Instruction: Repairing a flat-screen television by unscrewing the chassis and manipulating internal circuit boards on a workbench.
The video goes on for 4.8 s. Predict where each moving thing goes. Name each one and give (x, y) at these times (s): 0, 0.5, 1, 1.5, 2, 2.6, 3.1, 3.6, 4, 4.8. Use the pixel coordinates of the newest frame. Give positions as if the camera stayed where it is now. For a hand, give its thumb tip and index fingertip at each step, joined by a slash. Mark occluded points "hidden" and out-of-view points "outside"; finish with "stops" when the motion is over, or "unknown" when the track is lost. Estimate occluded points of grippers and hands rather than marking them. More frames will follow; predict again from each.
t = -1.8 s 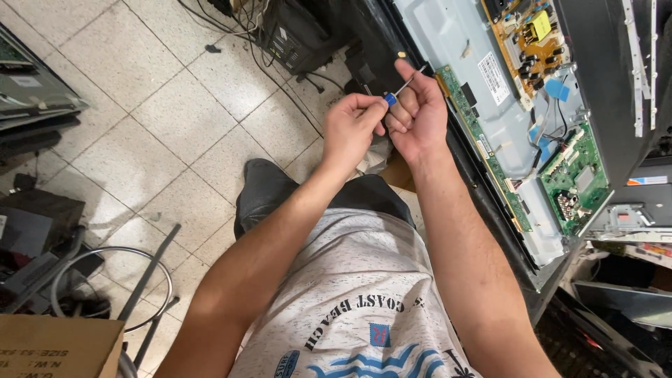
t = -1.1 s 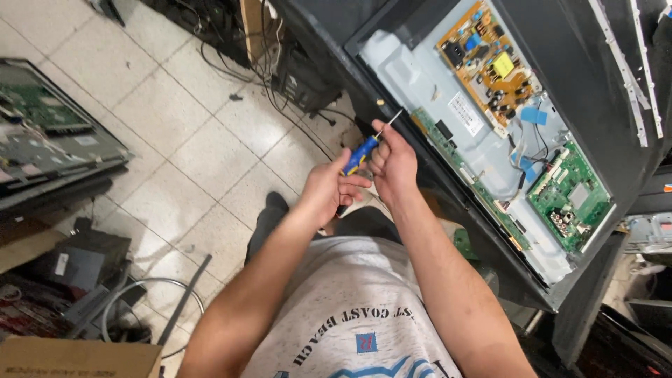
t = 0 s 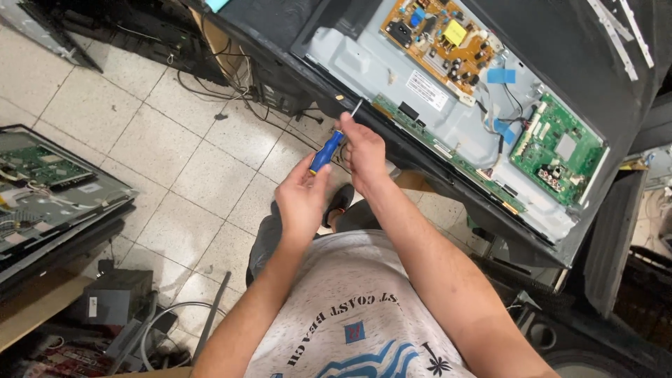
blue and yellow screwdriver: (336, 139) (337, 141) (357, 192) (421, 253) (421, 253) (404, 242) (392, 238) (400, 232) (406, 230) (424, 199)
left hand: (327, 169)/(317, 157) (316, 163)/(324, 172) (336, 212)/(339, 216) (402, 279)/(400, 274) (402, 276)/(397, 268) (387, 266)/(384, 265) (364, 252)/(371, 265) (386, 257)/(380, 251) (402, 261)/(392, 247) (412, 220)/(409, 221)
right hand: (346, 115)/(337, 126) (364, 164)/(359, 159) (401, 197)/(393, 180) (455, 214)/(442, 198) (452, 211)/(442, 206) (443, 201)/(431, 203) (433, 200)/(422, 200) (429, 190)/(418, 195) (429, 187)/(417, 183) (440, 175)/(430, 163)

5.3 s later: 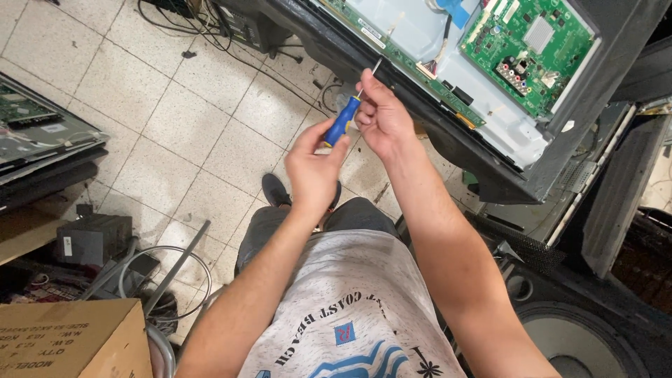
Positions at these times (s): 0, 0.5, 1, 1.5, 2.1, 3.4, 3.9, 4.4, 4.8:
blue and yellow screwdriver: (353, 103) (357, 104) (354, 104) (351, 103) (359, 102) (428, 213) (426, 216) (436, 178) (442, 174)
left hand: (348, 139)/(334, 118) (357, 142)/(339, 123) (350, 144)/(336, 117) (333, 133)/(336, 137) (336, 125)/(340, 135) (408, 237)/(404, 225) (416, 247)/(409, 226) (430, 204)/(419, 188) (431, 198)/(423, 186)
right hand: (365, 72)/(365, 82) (364, 76)/(358, 82) (361, 76)/(356, 83) (364, 76)/(355, 78) (387, 183)/(375, 166) (472, 175)/(460, 169) (458, 178)/(444, 178) (462, 144)/(446, 131) (464, 148)/(446, 137)

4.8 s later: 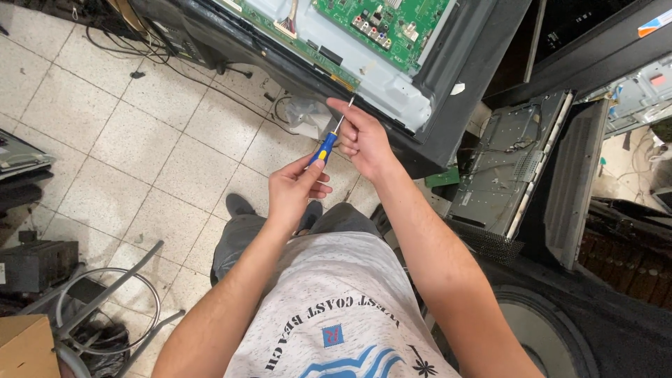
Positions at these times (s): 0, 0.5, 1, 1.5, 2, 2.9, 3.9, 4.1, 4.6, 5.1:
blue and yellow screwdriver: (331, 138) (336, 137) (335, 137) (334, 134) (330, 131) (338, 172) (279, 179) (288, 179) (338, 187) (349, 197)
left hand: (320, 162)/(319, 154) (333, 161)/(319, 147) (344, 163)/(317, 151) (337, 163)/(316, 146) (313, 152)/(315, 160) (314, 185)/(322, 196) (254, 196)/(257, 188) (263, 196)/(265, 185) (320, 207)/(317, 197) (332, 218)/(333, 212)
right hand: (343, 106)/(330, 99) (346, 108)/(341, 112) (342, 109)/(338, 116) (342, 111)/(338, 113) (348, 110)/(337, 113) (377, 171)/(367, 169) (342, 166)/(336, 155) (351, 148)/(341, 144) (377, 146)/(366, 143) (383, 153)/(370, 154)

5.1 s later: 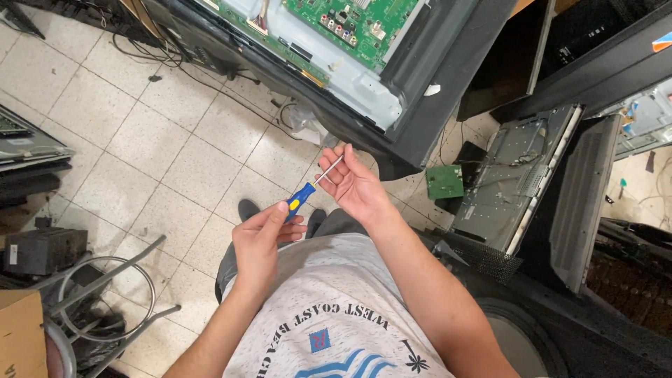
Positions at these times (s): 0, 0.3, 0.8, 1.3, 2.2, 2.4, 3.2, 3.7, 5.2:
blue and yellow screwdriver: (309, 188) (323, 190) (348, 170) (352, 165) stops
left hand: (285, 206)/(290, 202) (316, 218)/(304, 202) (341, 191)/(341, 185) (345, 186)/(344, 179) (331, 178)/(350, 189) (343, 187)/(344, 186) (351, 193)/(333, 179) (346, 190)/(339, 187) (334, 182)/(342, 193)
right hand: (349, 148)/(335, 148) (349, 146)/(341, 151) (368, 135)/(360, 127) (367, 134)/(361, 128) (367, 136)/(362, 134) (367, 133)/(357, 133) (355, 138)/(359, 147) (364, 140)/(359, 142) (369, 138)/(361, 136)

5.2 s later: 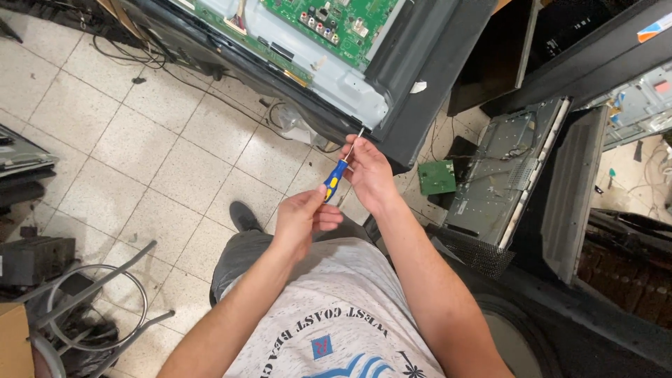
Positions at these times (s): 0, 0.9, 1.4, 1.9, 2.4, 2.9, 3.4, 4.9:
blue and yellow screwdriver: (342, 165) (254, 184) outside outside outside outside stops
long narrow green circuit board: (237, 37) (237, 37) (237, 37) (237, 37) (237, 37) (222, 49) (225, 49) (225, 55)
left hand: (323, 186)/(332, 196) (228, 200)/(238, 198) outside outside outside outside outside outside
right hand: (357, 140)/(349, 138) (295, 142)/(293, 136) unknown

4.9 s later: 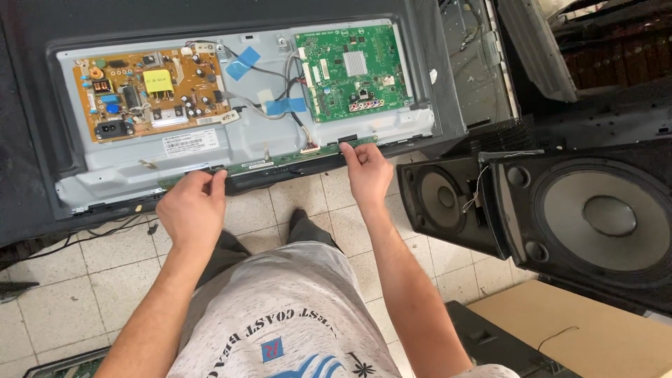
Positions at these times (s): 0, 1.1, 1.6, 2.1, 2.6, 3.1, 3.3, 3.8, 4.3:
left hand: (223, 173)/(212, 184) (224, 176)/(212, 186) (203, 183)/(195, 195) (188, 188)/(177, 200) (181, 183)/(176, 201) (219, 175)/(208, 192) stops
right hand: (344, 146)/(353, 158) (339, 150)/(352, 160) (357, 146)/(364, 157) (368, 147)/(375, 157) (376, 144)/(379, 158) (356, 146)/(360, 159) (349, 149)/(351, 161) (335, 157)/(344, 165) (335, 152)/(347, 164)

